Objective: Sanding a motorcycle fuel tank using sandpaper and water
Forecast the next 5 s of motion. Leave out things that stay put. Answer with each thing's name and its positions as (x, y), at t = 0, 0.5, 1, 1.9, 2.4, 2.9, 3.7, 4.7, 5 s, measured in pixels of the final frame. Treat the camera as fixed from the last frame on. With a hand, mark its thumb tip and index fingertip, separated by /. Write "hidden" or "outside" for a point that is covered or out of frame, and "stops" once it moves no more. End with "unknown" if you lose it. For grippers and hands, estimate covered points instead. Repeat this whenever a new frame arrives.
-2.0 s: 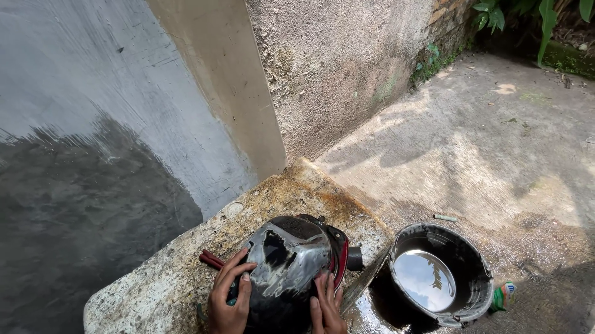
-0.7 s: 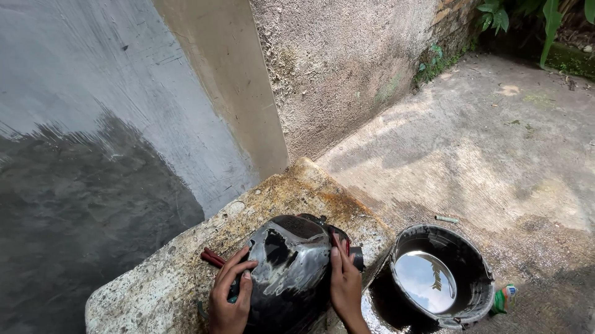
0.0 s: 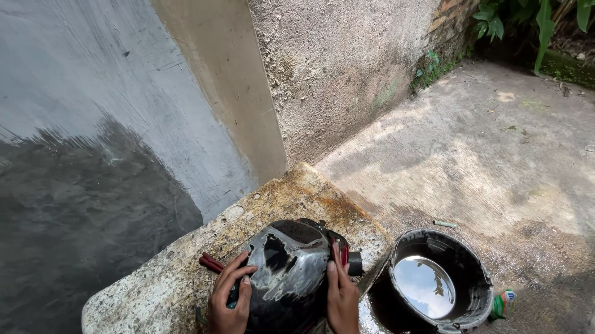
small dark piece of sandpaper: (333, 253) (332, 255) (329, 241) (328, 240) (327, 238) (330, 238) (331, 269) (330, 267) (327, 233)
right hand: (332, 268)/(334, 249) (328, 273)/(331, 249) (331, 254)/(329, 234) (326, 253)/(329, 232) (321, 252)/(328, 230) (321, 253)/(331, 229) (301, 301)/(329, 263) (298, 301)/(328, 262) (316, 254)/(327, 228)

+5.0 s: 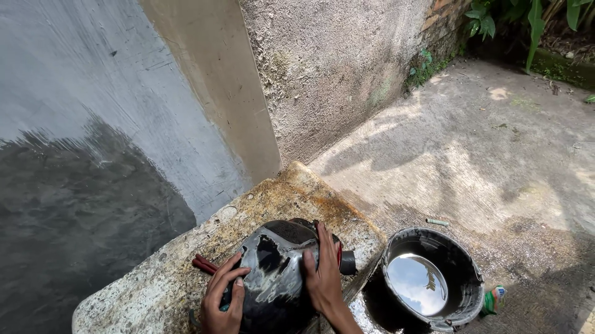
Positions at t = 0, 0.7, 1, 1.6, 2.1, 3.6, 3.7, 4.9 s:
small dark piece of sandpaper: (319, 233) (323, 273) (323, 237) (326, 261) (327, 257) (291, 299) (293, 294) (322, 260)
right hand: (308, 254)/(319, 228) (294, 310)/(321, 269) (310, 260)/(323, 232) (303, 292)/(319, 261) (289, 292)/(323, 255) (277, 322)/(288, 294) (281, 320)/(288, 292) (315, 276)/(327, 251)

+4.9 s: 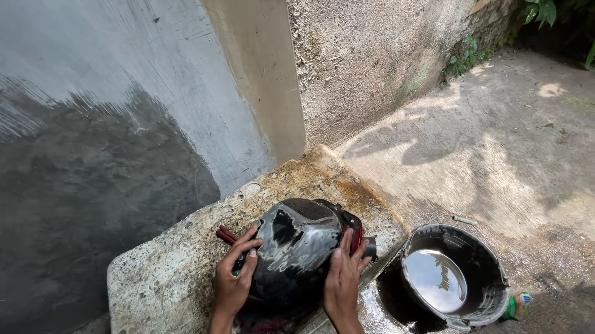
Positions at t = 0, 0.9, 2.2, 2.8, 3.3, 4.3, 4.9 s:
small dark piece of sandpaper: (343, 243) (339, 240) (313, 275) (331, 251) (325, 256) (342, 230) (342, 221)
right hand: (335, 258)/(348, 235) (328, 261)/(342, 237) (299, 299)/(308, 274) (322, 271)/(329, 248) (316, 278)/(323, 254) (335, 247)/(338, 227) (339, 236)/(341, 217)

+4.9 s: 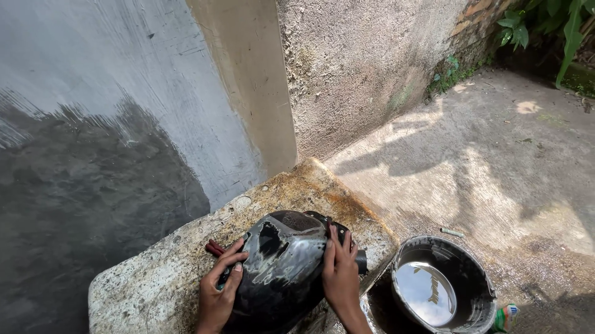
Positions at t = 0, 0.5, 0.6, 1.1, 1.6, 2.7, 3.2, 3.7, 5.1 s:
small dark piece of sandpaper: (331, 232) (331, 234) (320, 257) (311, 269) (316, 273) (328, 251) (333, 249) (332, 252) (323, 261)
right hand: (328, 247)/(330, 228) (325, 251)/(327, 230) (316, 277)/(320, 252) (308, 287)/(312, 263) (312, 294)/(316, 270) (323, 272)/(325, 250) (329, 271)/(330, 249) (328, 275)/(328, 253) (321, 283)/(319, 262)

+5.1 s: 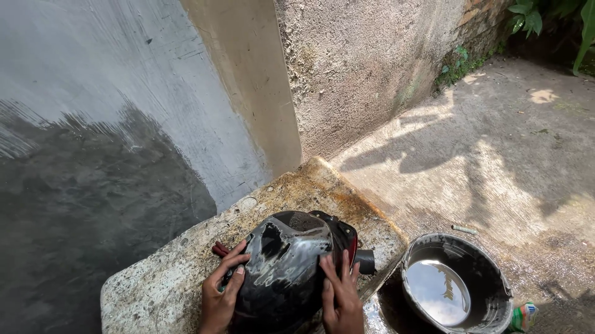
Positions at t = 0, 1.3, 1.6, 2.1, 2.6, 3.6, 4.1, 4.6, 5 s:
small dark piece of sandpaper: (324, 262) (339, 251) (314, 269) (319, 268) (326, 263) (323, 269) (331, 261) (334, 247) (322, 261)
right hand: (324, 284)/(320, 263) (340, 272)/(333, 258) (321, 289)/(311, 272) (324, 287)/(314, 273) (331, 282)/(320, 269) (328, 287)/(319, 275) (335, 280)/(326, 269) (331, 267)/(330, 246) (318, 283)/(321, 260)

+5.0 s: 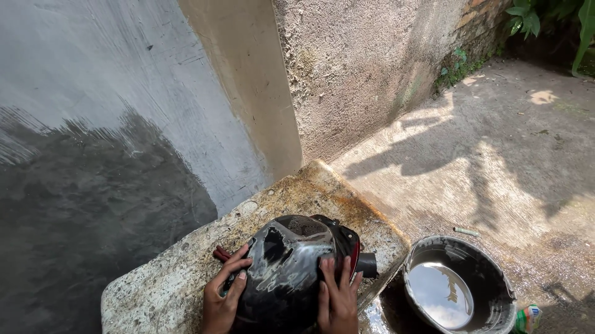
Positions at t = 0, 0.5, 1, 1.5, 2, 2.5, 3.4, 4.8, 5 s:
small dark piece of sandpaper: (325, 263) (329, 255) (323, 261) (324, 256) (331, 249) (336, 243) (327, 259) (324, 257) (337, 238)
right hand: (321, 286)/(324, 262) (326, 276)/(327, 254) (320, 283)/(320, 261) (323, 277)/(322, 256) (329, 272)/(327, 252) (334, 265)/(332, 246) (326, 281)/(324, 262) (321, 279)/(322, 257) (332, 254)/(336, 234)

